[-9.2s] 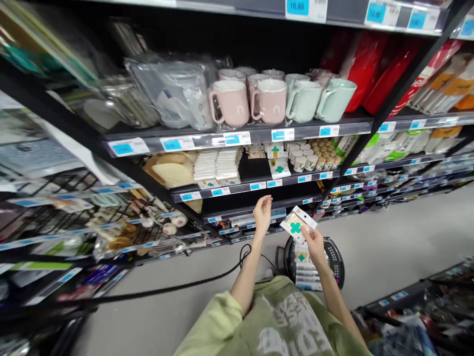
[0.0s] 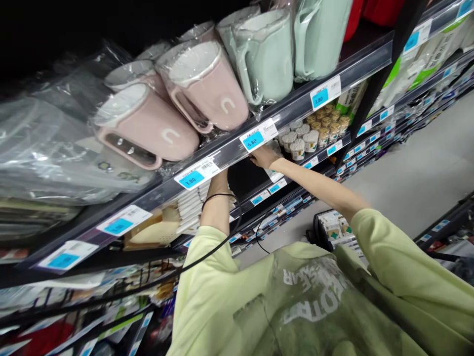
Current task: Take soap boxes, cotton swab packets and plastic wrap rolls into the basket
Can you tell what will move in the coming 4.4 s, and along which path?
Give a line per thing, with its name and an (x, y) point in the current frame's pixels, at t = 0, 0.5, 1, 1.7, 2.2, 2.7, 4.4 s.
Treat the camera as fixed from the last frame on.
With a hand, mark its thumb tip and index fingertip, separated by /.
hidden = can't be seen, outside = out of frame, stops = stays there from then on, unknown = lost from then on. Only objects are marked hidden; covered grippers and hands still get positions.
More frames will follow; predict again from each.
cotton swab packet with green clover: hidden hidden hidden (350, 227) (350, 227) (350, 229) (329, 224)
right hand: (254, 159)/(250, 156) (291, 199)/(290, 201) (347, 236)/(343, 236) (361, 257)/(360, 248) (352, 252)/(350, 245) (346, 243)/(351, 236) unknown

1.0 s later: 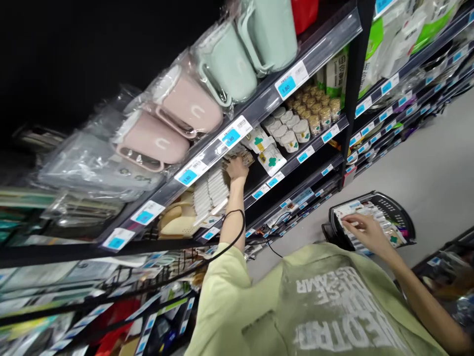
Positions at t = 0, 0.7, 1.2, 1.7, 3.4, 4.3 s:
cotton swab packet with green clover: hidden (366, 218) (366, 218) (366, 220) (335, 213) (326, 203)
left hand: (245, 167)/(243, 160) (328, 234)/(329, 230) (342, 248)/(343, 242) (333, 255)/(335, 252) (322, 217)/(322, 212) (313, 206)/(316, 203)
right hand: (343, 222)/(342, 223) (375, 248)/(374, 239) (364, 243)/(363, 236) (359, 234)/(366, 226) unknown

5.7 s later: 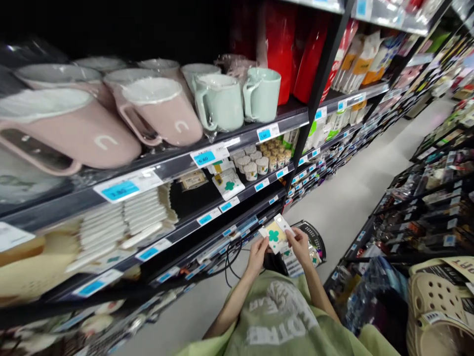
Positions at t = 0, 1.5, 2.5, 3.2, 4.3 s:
cotton swab packet with green clover: (276, 234) (270, 230) (277, 235) (251, 232) (187, 196)
left hand: (270, 236)/(274, 240) (270, 237)/(265, 236) (265, 244)/(260, 230) (256, 235)/(256, 229) (221, 242)/(229, 245)
right hand: (286, 230)/(284, 234) (281, 231)/(281, 229) (286, 230)/(286, 238) (259, 235)/(261, 230) (202, 193)/(203, 193)

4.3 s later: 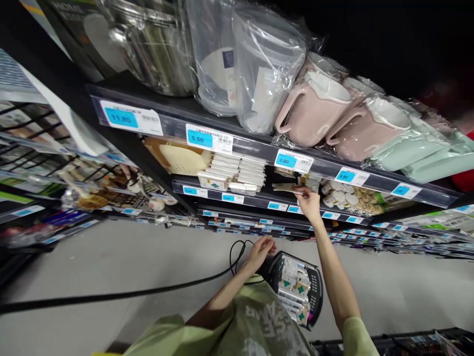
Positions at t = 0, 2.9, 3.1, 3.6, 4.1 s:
cotton swab packet with green clover: (287, 187) (282, 175) stops
left hand: (275, 240)/(273, 246) (268, 251)/(268, 253) (270, 254)/(269, 255) (274, 265)/(273, 266) (287, 286)/(288, 287)
right hand: (294, 191)/(292, 190) (292, 168)/(290, 170) (292, 174)/(290, 171) (312, 224)/(309, 218) (326, 291)/(324, 293)

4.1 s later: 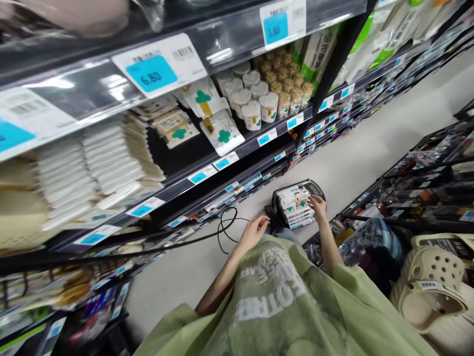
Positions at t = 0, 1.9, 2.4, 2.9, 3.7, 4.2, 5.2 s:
cotton swab packet with green clover: hidden (305, 216) (283, 228) (255, 236) (203, 265) (206, 235) (212, 220)
left hand: (268, 221)/(271, 221) (298, 235)/(301, 233) (283, 229)/(280, 227) (252, 244)/(252, 234) (194, 274)/(202, 261) (194, 245)/(203, 234) (204, 234)/(204, 222)
right hand: (309, 196)/(311, 197) (307, 215)/(312, 218) (290, 228)/(290, 228) (261, 240)/(265, 238) (203, 221)/(211, 214) (198, 173)/(206, 178) (203, 171)/(209, 178)

